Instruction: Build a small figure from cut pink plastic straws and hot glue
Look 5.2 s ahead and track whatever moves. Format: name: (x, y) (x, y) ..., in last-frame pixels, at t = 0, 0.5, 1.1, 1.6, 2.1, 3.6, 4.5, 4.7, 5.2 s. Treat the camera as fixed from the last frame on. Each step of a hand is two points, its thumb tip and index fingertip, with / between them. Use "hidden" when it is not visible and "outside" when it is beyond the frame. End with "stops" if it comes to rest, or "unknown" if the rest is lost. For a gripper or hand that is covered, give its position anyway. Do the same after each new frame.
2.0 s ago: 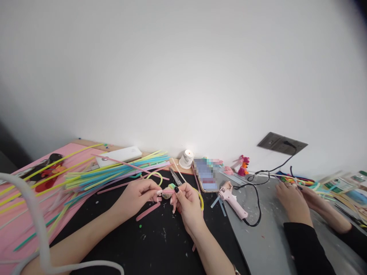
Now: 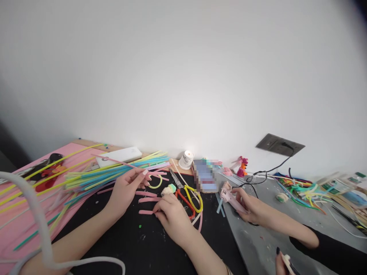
scissors with red and yellow handles: (184, 192) (184, 192) (184, 192) (184, 192) (184, 192) (183, 188) (180, 186) (177, 189) (172, 192)
short pink straw piece: (157, 173) (155, 170) (160, 176) (164, 200) (159, 178) (160, 176) (159, 176) (157, 174) (159, 177)
short pink straw piece: (150, 212) (167, 193) (154, 206) stops
left hand: (148, 172)/(149, 174) (146, 170)/(147, 172) (152, 177)/(155, 179) (163, 201)/(167, 210) (154, 183)/(159, 184) (154, 178)/(158, 178) (151, 174)/(150, 181) (151, 175)/(151, 182) (152, 179)/(154, 184)
right hand: (159, 211)/(153, 212) (170, 197)/(172, 194) (178, 190)/(178, 184) (168, 199)/(167, 200) (191, 188)/(192, 180) (192, 205)/(190, 198) (179, 194)/(185, 190) (177, 198)/(183, 200) (174, 204)/(178, 203)

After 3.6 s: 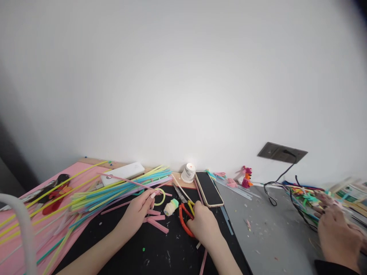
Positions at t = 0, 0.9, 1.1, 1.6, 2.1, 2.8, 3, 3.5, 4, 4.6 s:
scissors with red and yellow handles: (186, 205) (182, 203) (179, 206) (174, 210) stops
left hand: (157, 195)/(161, 194) (154, 191)/(153, 198) (154, 192)/(154, 199) (154, 196)/(157, 201) (155, 197)/(157, 205) (154, 196)/(158, 203) (155, 196)/(159, 203) (155, 197)/(159, 205) (156, 197)/(160, 204) (157, 199)/(157, 210)
right hand: (197, 222)/(194, 215) (182, 211)/(189, 206) (180, 215)/(187, 217) (178, 222)/(182, 221) (179, 222)/(181, 221) (175, 226)/(179, 213) (176, 226)/(180, 216) (178, 224)/(182, 219) (180, 224)/(184, 220) (182, 222)/(187, 220)

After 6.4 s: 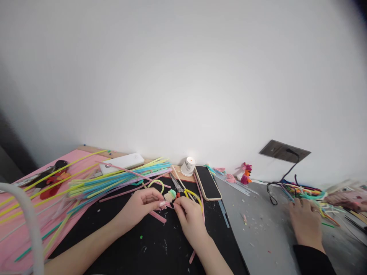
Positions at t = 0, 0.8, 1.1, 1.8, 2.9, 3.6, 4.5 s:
left hand: (165, 203)/(163, 204) (166, 205)/(166, 205) (166, 205)/(166, 206) (166, 204)/(167, 200) (163, 199)/(164, 195) (164, 200)/(165, 194) (162, 197)/(161, 201)
right hand: (175, 204)/(174, 212) (175, 205)/(174, 214) (172, 207)/(171, 216) (174, 203)/(173, 213) (177, 198)/(177, 206) (177, 197)/(178, 204) (183, 195)/(181, 208)

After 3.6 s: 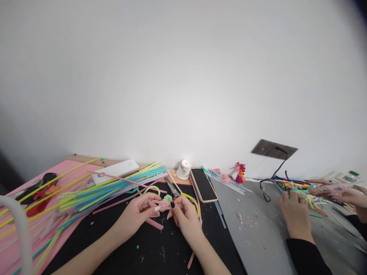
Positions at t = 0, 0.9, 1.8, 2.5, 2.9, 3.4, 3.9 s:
left hand: (160, 206)/(161, 200) (158, 204)/(157, 207) (160, 208)/(164, 202) (157, 206)/(162, 208) (159, 209)/(162, 212) (159, 207)/(162, 205) (159, 209)/(161, 199)
right hand: (173, 202)/(174, 209) (178, 199)/(177, 213) (176, 202)/(178, 213) (170, 209)/(168, 220) (167, 211)/(166, 226) (175, 201)/(173, 212) (173, 209)/(170, 212)

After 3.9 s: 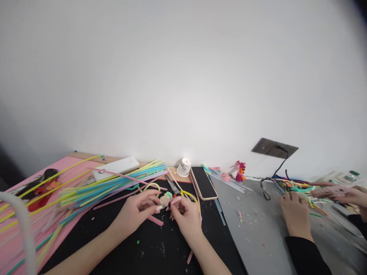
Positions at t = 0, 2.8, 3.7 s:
short pink straw piece: (163, 203) (165, 216) (165, 216)
left hand: (159, 206)/(161, 196) (148, 195)/(156, 192) (134, 181)/(142, 177)
right hand: (173, 205)/(170, 209) (197, 189)/(194, 191) (174, 206)/(169, 203)

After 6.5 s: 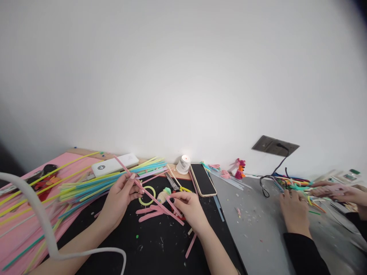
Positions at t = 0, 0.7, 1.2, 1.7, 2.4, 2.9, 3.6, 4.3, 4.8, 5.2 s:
short pink straw piece: (174, 207) (174, 204) (168, 206) (164, 198) stops
long pink straw: (148, 193) (141, 186) (133, 183) (123, 181) (119, 183) (127, 181) (116, 184) (117, 183) (112, 185) (110, 186)
left hand: (139, 176)/(139, 180) (139, 176)/(139, 178) (161, 203)/(161, 209) (157, 194)/(156, 198) (156, 193)/(157, 196) (156, 193)/(156, 191) stops
right hand: (173, 199)/(168, 199) (167, 207)/(165, 206) (160, 210)/(163, 208) (170, 197)/(168, 198) (173, 198)/(172, 196) (171, 199)/(169, 198) stops

